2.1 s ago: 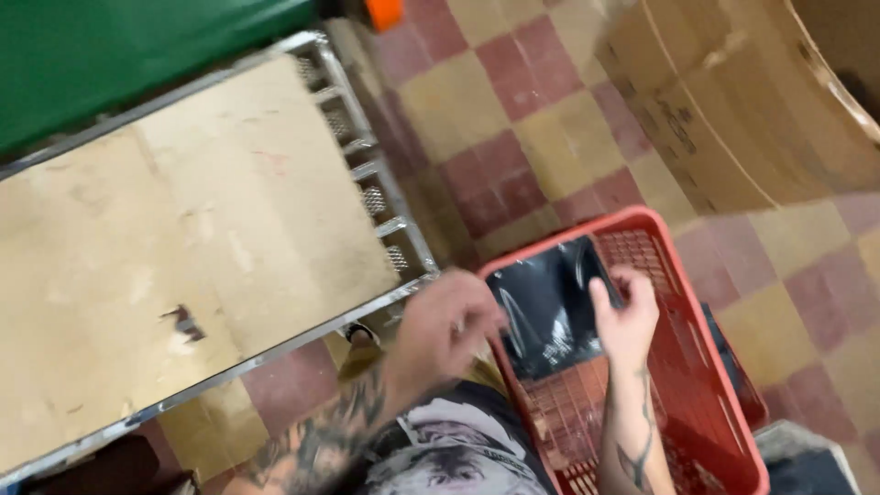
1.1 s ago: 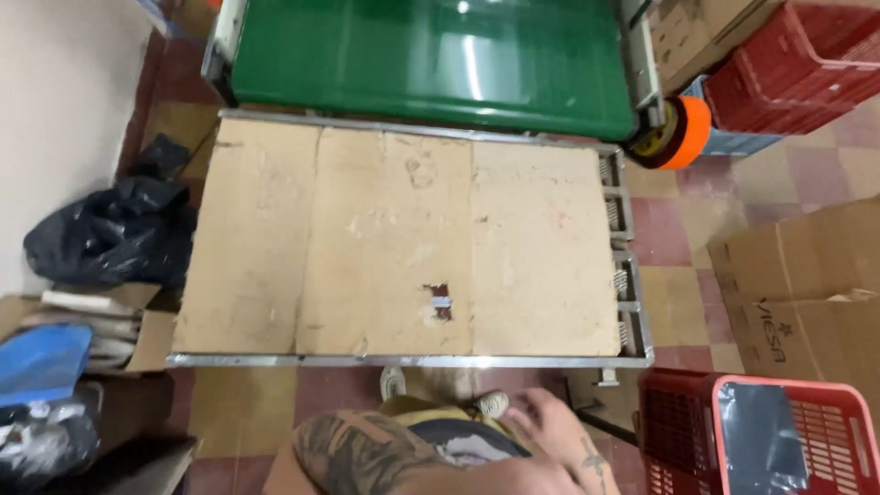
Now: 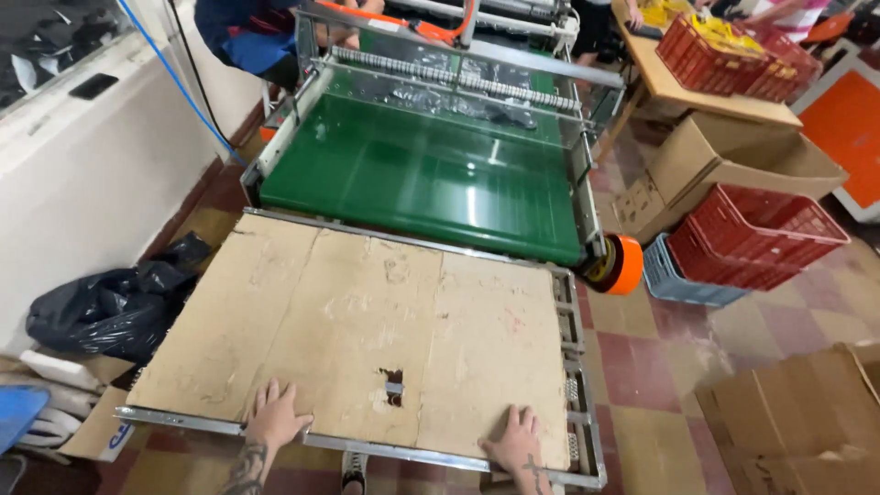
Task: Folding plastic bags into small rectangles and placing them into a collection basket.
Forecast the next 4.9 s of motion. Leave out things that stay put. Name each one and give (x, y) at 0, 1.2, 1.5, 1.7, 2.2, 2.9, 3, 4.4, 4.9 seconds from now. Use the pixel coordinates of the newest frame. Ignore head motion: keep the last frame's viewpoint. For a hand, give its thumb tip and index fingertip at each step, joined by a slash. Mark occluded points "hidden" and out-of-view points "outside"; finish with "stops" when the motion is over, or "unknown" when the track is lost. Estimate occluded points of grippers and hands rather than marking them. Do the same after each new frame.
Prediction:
black plastic bag: (495, 99) (495, 99) (495, 99) (495, 99) (495, 99) (495, 99) (495, 99) (545, 343) (563, 368)
left hand: (310, 418)/(290, 386) (309, 419)/(290, 385) (309, 418)/(290, 384) (310, 418)/(290, 385) (311, 416)/(289, 387) (343, 264)/(342, 271) (344, 243)/(346, 248) (495, 399)/(499, 401) outside/(482, 442)
right hand: (480, 445)/(516, 408) (480, 445)/(516, 407) (481, 445)/(516, 407) (480, 444)/(517, 407) (480, 446)/(511, 417) (483, 277)/(479, 284) (480, 260)/(477, 262) (529, 485)/(525, 488) (532, 489)/(529, 491)

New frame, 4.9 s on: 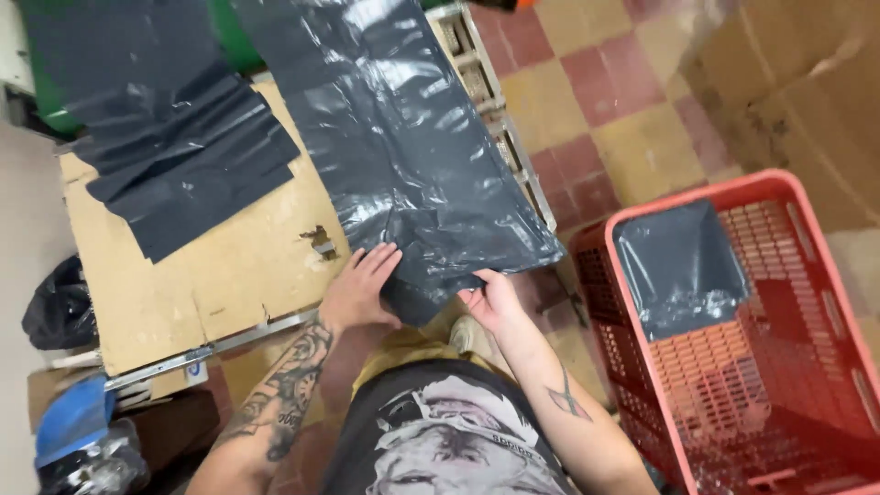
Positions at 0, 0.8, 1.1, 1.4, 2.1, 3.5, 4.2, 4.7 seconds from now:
black plastic bag: (406, 151) (325, 181) (360, 159) (355, 139) (351, 140) (416, 163) (410, 170) (410, 170)
black plastic bag: (165, 117) (165, 117) (165, 117) (165, 117) (165, 117) (165, 117) (162, 133) (163, 164)
left hand: (403, 327)/(403, 251) (262, 248)/(274, 224) (303, 147)/(290, 133) (322, 133)/(319, 136) (316, 163)/(323, 169) (427, 192)/(424, 181) (260, 197)/(235, 151) (289, 249)/(292, 251)
right hand: (468, 265)/(469, 267) (504, 212)/(502, 199) (443, 123)/(455, 120) (454, 121)/(462, 117) (460, 162)/(437, 156) (404, 165)/(380, 140) (356, 256)/(357, 247) (335, 204)/(331, 227)

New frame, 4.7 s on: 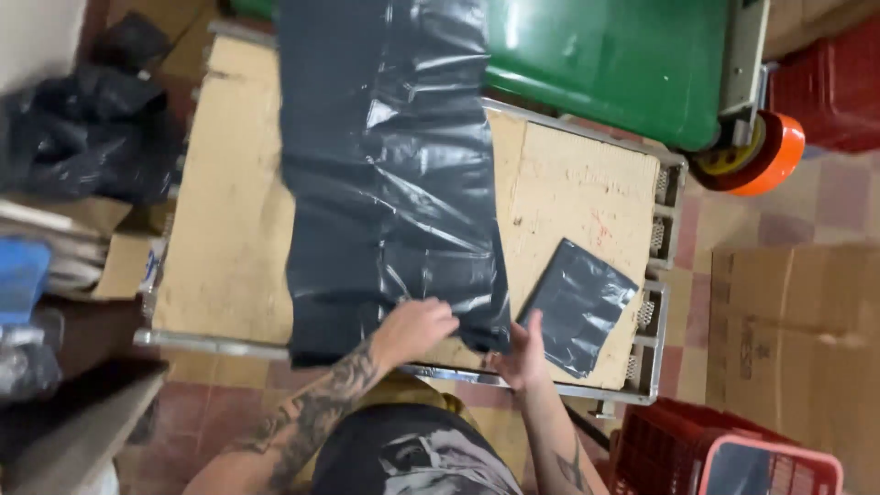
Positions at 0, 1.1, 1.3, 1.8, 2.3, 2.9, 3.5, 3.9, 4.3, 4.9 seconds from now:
black plastic bag: (392, 179) (427, 416) (402, 274) (392, 232) (388, 204) (386, 220) (390, 220) (401, 235) (398, 235) (401, 252)
left hand: (453, 329)/(450, 328) (274, 463)/(266, 476) (273, 251)/(273, 265) (320, 191)/(281, 175) (323, 156)/(309, 147) (326, 204)/(336, 195) (323, 264)/(274, 243) (402, 291)/(411, 283) (423, 276)/(403, 245) (359, 268)/(341, 237)
right hand: (526, 316)/(490, 318) (607, 433)/(577, 412) (535, 248)/(515, 253) (456, 201)/(489, 188) (464, 175)/(474, 156) (468, 225)/(448, 205) (328, 202)/(355, 164) (425, 204)/(427, 198) (387, 223)/(367, 200) (422, 233)/(426, 213)

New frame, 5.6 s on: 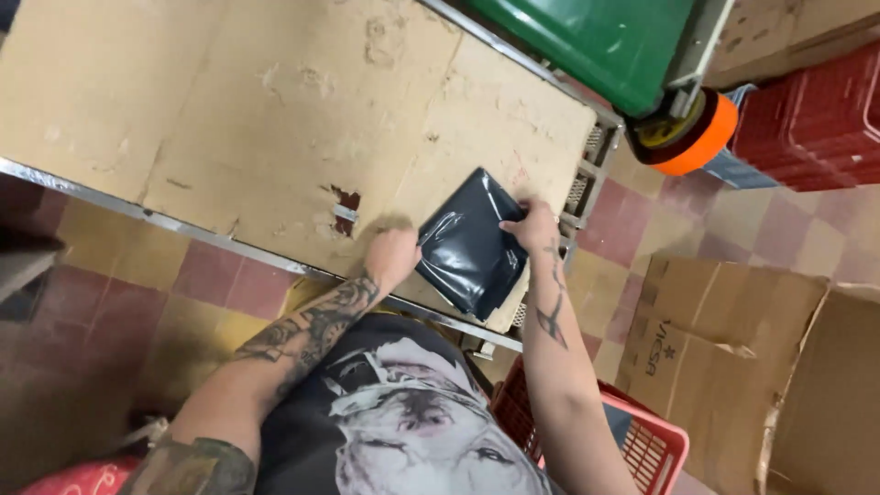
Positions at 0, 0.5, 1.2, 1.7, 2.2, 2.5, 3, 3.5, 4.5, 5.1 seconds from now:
black plastic bag: hidden hidden (283, 207) (270, 197) (264, 195) (445, 239) hidden hidden hidden hidden
black plastic bag: (472, 243) (438, 222) (272, 148) (257, 139) (272, 148) (446, 229) outside (623, 457) (628, 447) (628, 447)
left hand: (420, 255)/(412, 248) (350, 212)/(359, 191) (278, 157)/(256, 114) (248, 155)/(224, 125) (243, 147)/(236, 107) (388, 218)/(399, 205) outside/(649, 490) (573, 437)/(597, 409) (350, 274)/(345, 260) (271, 198)/(240, 147)
right hand: (502, 232)/(518, 214) (486, 219)/(505, 198) (285, 151)/(271, 99) (297, 129)/(297, 83) (313, 156)/(334, 139) (476, 264)/(493, 257) outside (621, 440)/(650, 428) (512, 353)/(522, 338) (452, 262)/(489, 250)

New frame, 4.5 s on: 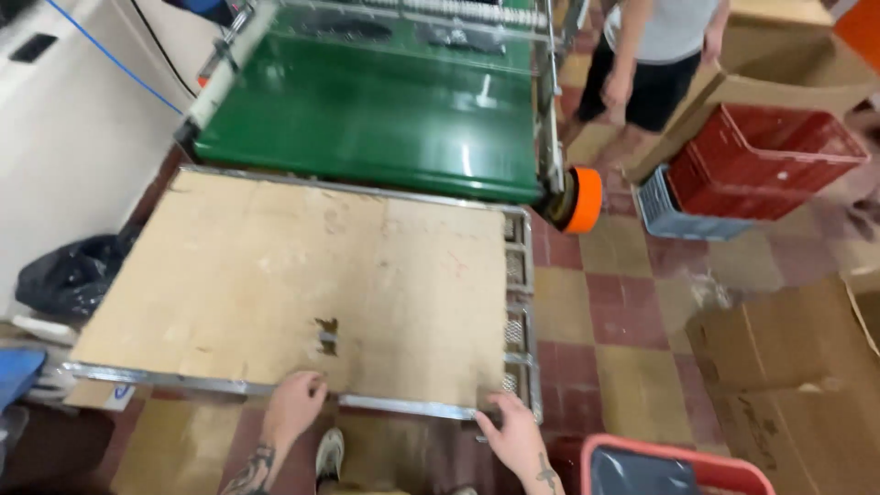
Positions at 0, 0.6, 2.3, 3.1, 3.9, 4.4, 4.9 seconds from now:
black plastic bag: (461, 33) (461, 33) (461, 33) (461, 33) (425, 241) (388, 296) (423, 310)
left hand: (321, 383)/(319, 375) (263, 351)/(239, 319) (257, 319)/(250, 316) (269, 189)/(278, 189) (372, 276)/(388, 272) (311, 270)/(324, 258) (373, 242)/(370, 242)
right hand: (479, 414)/(488, 400) (417, 358)/(449, 340) (429, 308)/(432, 315) (427, 201)/(424, 217) (428, 369)/(455, 349) (454, 324)/(458, 318) (473, 285)/(484, 290)

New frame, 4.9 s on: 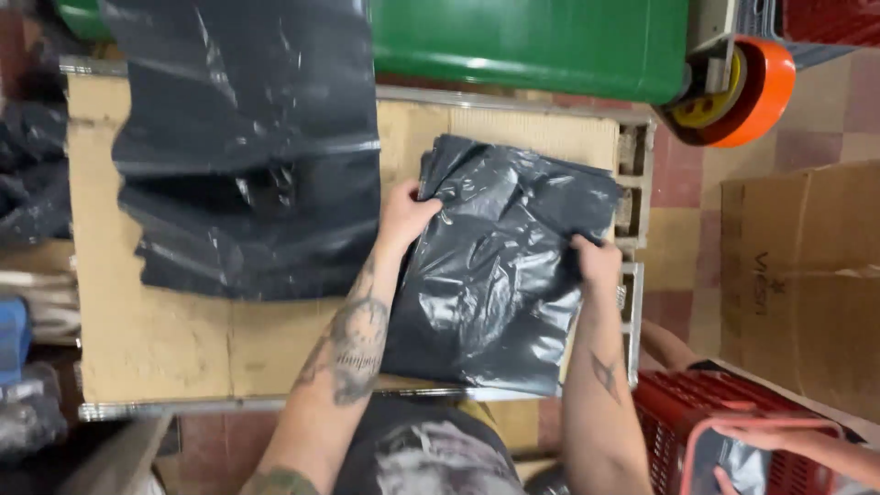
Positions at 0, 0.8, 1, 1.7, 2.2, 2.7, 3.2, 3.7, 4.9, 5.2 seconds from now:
black plastic bag: (498, 268) (490, 301) (496, 299) (538, 309) (524, 313) (534, 303) stops
black plastic bag: (250, 144) (250, 144) (250, 144) (250, 144) (250, 144) (251, 182) (277, 257) (290, 378) (263, 222) (244, 252)
left hand: (444, 213)/(433, 203) (487, 294)/(492, 264) (441, 299)/(421, 266) (575, 392)/(563, 376) (495, 379)/(493, 353) (300, 257)/(295, 245) (236, 363)/(191, 365) (230, 487)/(187, 450) (184, 201)/(175, 189) (153, 229)/(168, 216)
right hand: (567, 243)/(578, 242) (523, 298)/(523, 264) (541, 297)/(581, 269) (636, 293)/(609, 287) (488, 298)/(489, 259) (426, 346)/(430, 339) (390, 337)/(409, 319) (445, 430)/(446, 416) (334, 172)/(352, 149) (380, 225)/(360, 213)

